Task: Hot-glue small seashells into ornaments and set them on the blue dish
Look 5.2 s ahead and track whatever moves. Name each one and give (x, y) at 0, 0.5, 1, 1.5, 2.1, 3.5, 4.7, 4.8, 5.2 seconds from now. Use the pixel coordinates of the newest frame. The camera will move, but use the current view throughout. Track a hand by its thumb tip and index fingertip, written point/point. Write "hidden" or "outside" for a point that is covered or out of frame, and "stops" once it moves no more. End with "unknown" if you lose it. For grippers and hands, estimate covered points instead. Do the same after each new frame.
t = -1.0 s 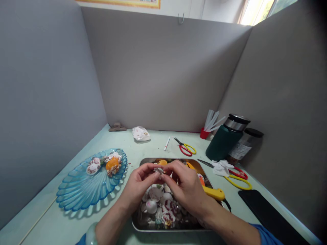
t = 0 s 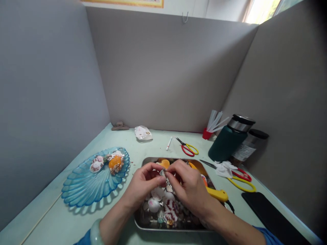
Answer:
small grey shell ornament: (163, 174) (163, 171) (132, 155) (105, 163) (106, 172) stops
yellow hot glue gun: (215, 193) (215, 193) (215, 193) (215, 193) (215, 193) (215, 193) (203, 172) (201, 161) (197, 166)
left hand: (167, 178)/(164, 171) (161, 173)/(161, 167) (171, 190)/(175, 193) (168, 190)/(177, 179) (158, 172)/(162, 172) (159, 174)/(159, 179) (157, 181)/(158, 184) (160, 184)/(163, 185) (161, 191)/(162, 193)
right hand: (170, 173)/(169, 176) (165, 177)/(164, 169) (134, 158)/(134, 155) (109, 167)/(108, 164) (176, 168)/(176, 170) (197, 181)/(194, 182) (200, 187)/(198, 181) (196, 178)/(192, 170) (196, 176)/(193, 167)

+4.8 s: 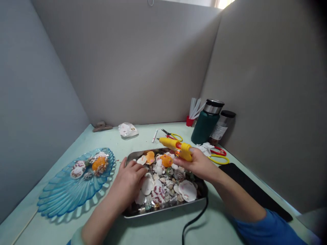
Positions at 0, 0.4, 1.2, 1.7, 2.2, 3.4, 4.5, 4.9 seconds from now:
yellow hot glue gun: (177, 147) (176, 153) (176, 154) (176, 154) (177, 154) (177, 155) (168, 152) (163, 149)
white scallop shell: hidden hidden hidden hidden hidden (141, 178) (147, 170) (149, 167)
left hand: (144, 175)/(148, 176) (147, 182)/(149, 183) (143, 170)/(147, 168) (143, 179)/(146, 171) (136, 168)/(140, 163) (141, 169)/(141, 173) (147, 166)/(144, 168) (145, 162)/(144, 166)
right hand: (174, 162)/(171, 156) (176, 161)/(173, 154) (177, 163)/(173, 155) (177, 163)/(174, 154) (178, 163)/(175, 154) (178, 163)/(174, 154) (162, 165)/(161, 159) (155, 161)/(155, 158)

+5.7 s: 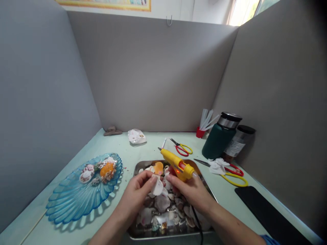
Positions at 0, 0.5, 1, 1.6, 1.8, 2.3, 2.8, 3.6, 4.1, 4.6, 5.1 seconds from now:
yellow hot glue gun: (177, 163) (174, 166) (176, 165) (175, 164) (177, 166) (171, 176) (169, 178) (173, 172) (173, 171) (171, 177) (168, 187)
white scallop shell: (158, 186) (157, 187) (159, 190) (149, 175) (149, 175) (147, 174) (147, 172) (144, 170) (145, 172) (146, 175) (142, 178)
left hand: (159, 177)/(160, 182) (158, 178)/(161, 184) (159, 179)/(160, 185) (154, 173)/(152, 174) (152, 172)/(152, 175) (152, 170)/(153, 172) (149, 170)/(151, 168) (146, 168)/(148, 170) (145, 168)/(149, 171) (147, 169)/(149, 179) (141, 166)/(143, 178)
right hand: (167, 177)/(168, 172) (165, 181)/(166, 175) (167, 185)/(167, 174) (170, 176)/(170, 174) (170, 179)/(169, 176) (165, 187)/(167, 185) (165, 188)/(169, 188) (166, 185)/(166, 181) (166, 185)/(167, 183) (166, 186)/(168, 185) (167, 191)/(167, 190)

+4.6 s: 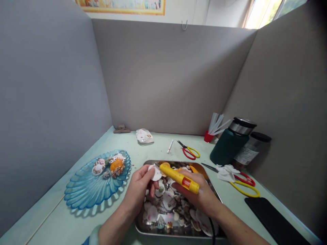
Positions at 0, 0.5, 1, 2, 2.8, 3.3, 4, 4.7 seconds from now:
yellow hot glue gun: (179, 178) (176, 187) (175, 193) (174, 192) (173, 191) (174, 190) (174, 192) (176, 182)
left hand: (156, 168)/(157, 177) (151, 164)/(152, 176) (149, 165)/(150, 174) (150, 166)/(151, 176) (151, 166)/(151, 176) (151, 166)/(151, 178) (150, 165)/(152, 174) (150, 164)/(150, 174)
right hand: (175, 186)/(176, 185) (175, 190)/(175, 190) (173, 196)/(172, 188) (172, 194)/(171, 187) (173, 191)/(171, 185) (173, 191)/(172, 184) (172, 194)/(172, 186) (187, 187)/(181, 181)

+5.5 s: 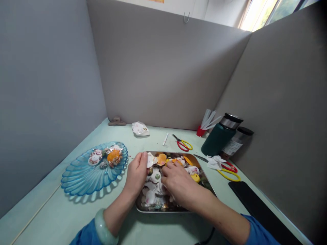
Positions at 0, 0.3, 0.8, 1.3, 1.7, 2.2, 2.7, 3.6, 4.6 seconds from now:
white scallop shell: (151, 160) (150, 160) (155, 159) (157, 161) (159, 162) (160, 163) (161, 164) (159, 164) (159, 163)
tiny seashell: hidden hidden (169, 155) (166, 159) (163, 159) stops
left hand: (149, 153)/(148, 164) (149, 153)/(149, 163) (157, 157)/(159, 157) (162, 159)/(160, 157) (160, 158)/(161, 160) (160, 159)/(162, 162) (161, 159)/(162, 163) (163, 161)/(164, 162) (160, 159)/(162, 162)
right hand: (165, 186)/(166, 188) (163, 187)/(165, 188) (171, 150)/(172, 152) (166, 155)/(166, 158) (166, 158)/(169, 161) (166, 159)/(169, 162) (166, 160)/(170, 162) (165, 159)/(169, 164) (167, 162)/(163, 165)

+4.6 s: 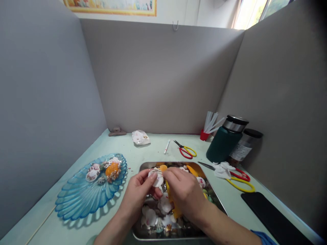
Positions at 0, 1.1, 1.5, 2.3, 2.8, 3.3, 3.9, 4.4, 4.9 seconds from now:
yellow hot glue gun: (174, 206) (174, 206) (175, 199) (179, 171) (178, 180) stops
white scallop shell: (157, 178) (155, 178) (151, 175) (150, 174) (151, 175) stops
tiny seashell: (160, 171) (158, 173) (153, 170) stops
left hand: (158, 174)/(161, 176) (155, 171)/(158, 176) (153, 170)/(156, 174) (150, 168)/(154, 169) (153, 169)/(156, 172) (152, 169)/(157, 171) (153, 169)/(157, 173) (154, 170)/(158, 171) (152, 169)/(157, 172)
right hand: (166, 177)/(163, 181) (164, 176)/(162, 179) (187, 198)/(187, 192) (175, 183)/(171, 177) (175, 195)/(173, 189) stops

